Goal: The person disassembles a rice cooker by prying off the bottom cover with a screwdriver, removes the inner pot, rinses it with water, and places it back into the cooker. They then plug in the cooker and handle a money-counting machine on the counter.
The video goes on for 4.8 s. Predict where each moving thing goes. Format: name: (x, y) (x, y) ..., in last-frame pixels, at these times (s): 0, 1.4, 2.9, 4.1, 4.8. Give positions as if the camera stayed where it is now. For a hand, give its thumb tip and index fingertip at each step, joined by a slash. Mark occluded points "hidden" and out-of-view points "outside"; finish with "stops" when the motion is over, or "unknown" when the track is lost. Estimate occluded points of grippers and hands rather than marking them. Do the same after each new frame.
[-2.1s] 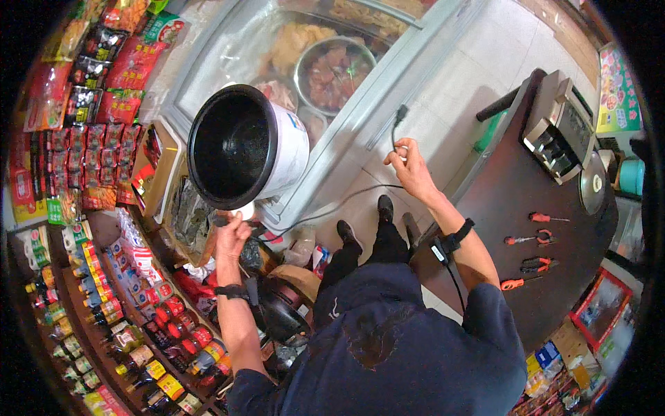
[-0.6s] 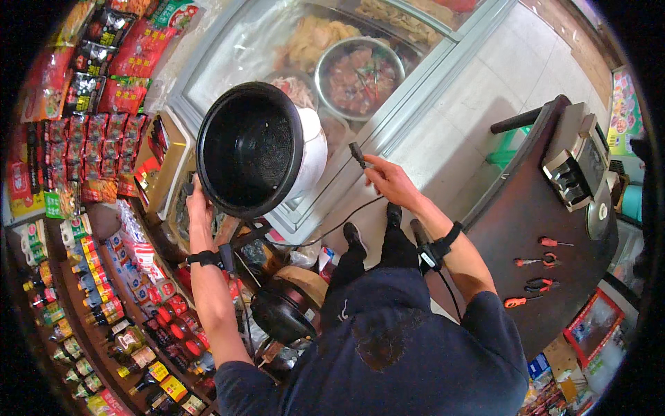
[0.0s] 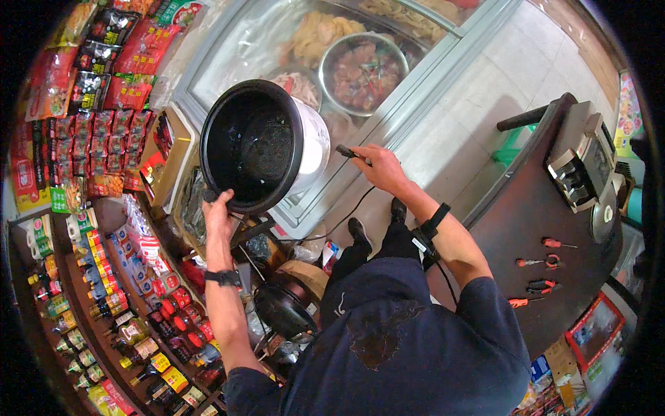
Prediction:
white rice cooker with black inner pot: (264, 146) (268, 140) (268, 136) (268, 132) (268, 139)
black power cord: (341, 222) (331, 222) (314, 232) (328, 230) (285, 228)
left hand: (232, 189)/(222, 179) (223, 173)/(225, 175) (230, 173)/(230, 174) (226, 165)/(226, 165) (231, 168)/(228, 160)
right hand: (356, 161)/(352, 148) (336, 183)/(336, 176) (334, 171)/(334, 169) (315, 184)/(320, 190) (306, 203)/(311, 197)

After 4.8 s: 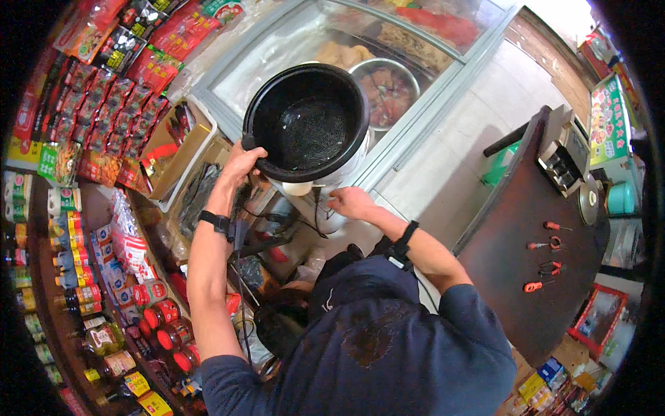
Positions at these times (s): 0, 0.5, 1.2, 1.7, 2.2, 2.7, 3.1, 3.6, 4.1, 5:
black power cord: (312, 224) (298, 222) (261, 211) (258, 246) (308, 342) (304, 320) (292, 286) (290, 228) (286, 228) (276, 206)
pink power strip: hidden hidden hidden hidden (273, 404) (276, 373) (305, 366) (291, 368) (293, 376) (290, 362)
left hand: (265, 151)/(261, 144) (265, 148)/(263, 151) (239, 159)/(231, 153) outside/(245, 410) (325, 402)/(308, 389) (281, 366)/(277, 371) (292, 360)/(287, 352) (281, 351)/(274, 334) (285, 348)/(278, 333) (290, 339)/(291, 334)
right hand: (334, 200)/(337, 197) (385, 144)/(394, 128) (360, 193)/(373, 172) (332, 307)/(310, 292) (335, 401)/(321, 395) (332, 371)/(319, 369) (320, 341)/(310, 334) (313, 327)/(302, 300) (316, 334)/(296, 302) (338, 311)/(326, 281)

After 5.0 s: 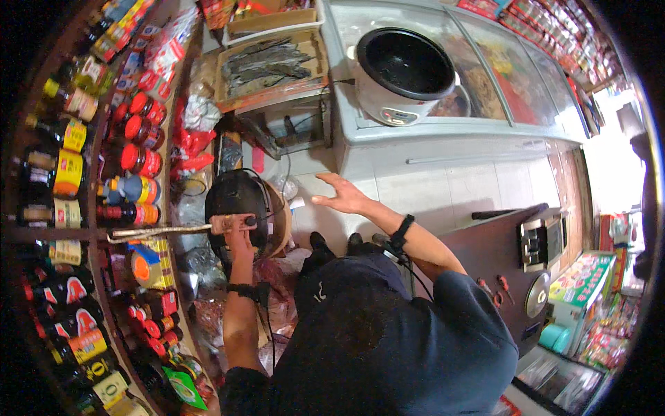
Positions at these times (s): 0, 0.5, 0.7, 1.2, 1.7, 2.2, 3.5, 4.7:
left hand: (233, 219)/(237, 216) (370, 172)/(362, 151) (387, 150)/(382, 122) (382, 142)/(383, 116) (386, 120)/(382, 120) (385, 106)/(384, 115) (389, 158)/(387, 140) (387, 172)/(386, 163)
right hand: (313, 203)/(318, 176) (403, 236)/(411, 223) (422, 253)/(428, 241) (426, 247)/(434, 235) (423, 248)/(431, 236) (423, 248)/(430, 236) (423, 243)/(428, 231) (395, 258)/(403, 245)

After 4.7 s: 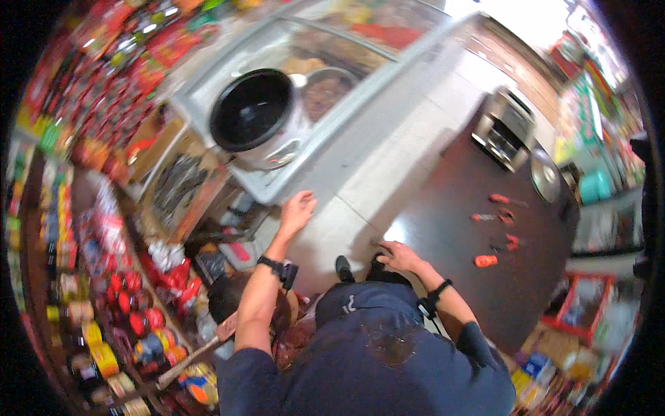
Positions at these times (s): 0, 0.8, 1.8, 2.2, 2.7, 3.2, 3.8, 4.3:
red-black pliers and orange screwdriver: (499, 251) (499, 251) (509, 242) (500, 236) (463, 243) (469, 251) (474, 252) (488, 250)
left hand: (315, 202)/(311, 194) (413, 270)/(414, 264) (487, 245)/(498, 230) (484, 243)/(486, 231) (450, 258)/(448, 244) (454, 264)/(454, 250) (456, 264)/(459, 248) (477, 264)/(473, 244)
right hand: (379, 260)/(380, 244) (430, 306)/(436, 293) (474, 303)/(477, 296) (463, 288)/(468, 273) (511, 245)/(520, 232) (492, 280)/(493, 265) (505, 293)/(508, 277) (504, 283)/(511, 266)

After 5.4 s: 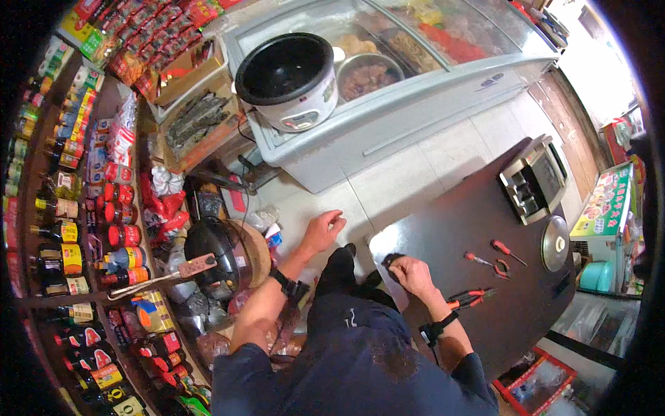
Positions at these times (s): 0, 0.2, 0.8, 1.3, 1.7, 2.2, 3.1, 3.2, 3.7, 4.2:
left hand: (346, 225)/(343, 216) (344, 221)/(343, 211) (268, 80)/(266, 61) (284, 73)/(286, 57) (229, 87)/(233, 100) (272, 121)/(270, 134) (278, 129)/(277, 139) (278, 131)/(278, 141) (293, 161)/(291, 168) (320, 215)/(317, 221)
right hand: (395, 270)/(396, 268) (386, 260)/(384, 255) (349, 176)/(353, 157) (344, 151)/(358, 130) (330, 173)/(335, 160) (324, 174)/(327, 161) (321, 178)/(324, 166) (321, 179)/(324, 167) (333, 200)/(334, 185) (356, 257)/(359, 242)

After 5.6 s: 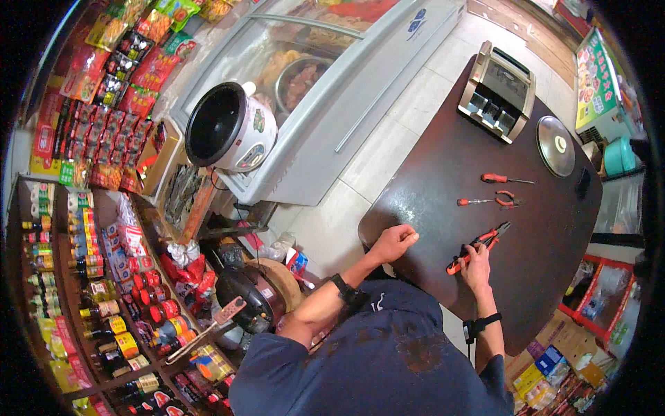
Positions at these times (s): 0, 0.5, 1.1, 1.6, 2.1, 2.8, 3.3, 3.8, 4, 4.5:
left hand: (417, 237)/(413, 238) (395, 225)/(393, 226) (394, 227)/(392, 229) (402, 230)/(400, 231) (405, 231)/(402, 232) (398, 243)/(397, 243) (412, 255)/(409, 247) (417, 258)/(411, 247) (415, 258)/(411, 246) (407, 257)/(405, 248)
right hand: (462, 260)/(467, 247) (469, 254)/(476, 240) (469, 253)/(476, 240) (467, 253)/(476, 240) (467, 253)/(475, 240) (475, 254)/(483, 242) (483, 246)/(489, 234) (474, 246)/(481, 231) (470, 251)/(477, 233) (453, 285)/(466, 265)

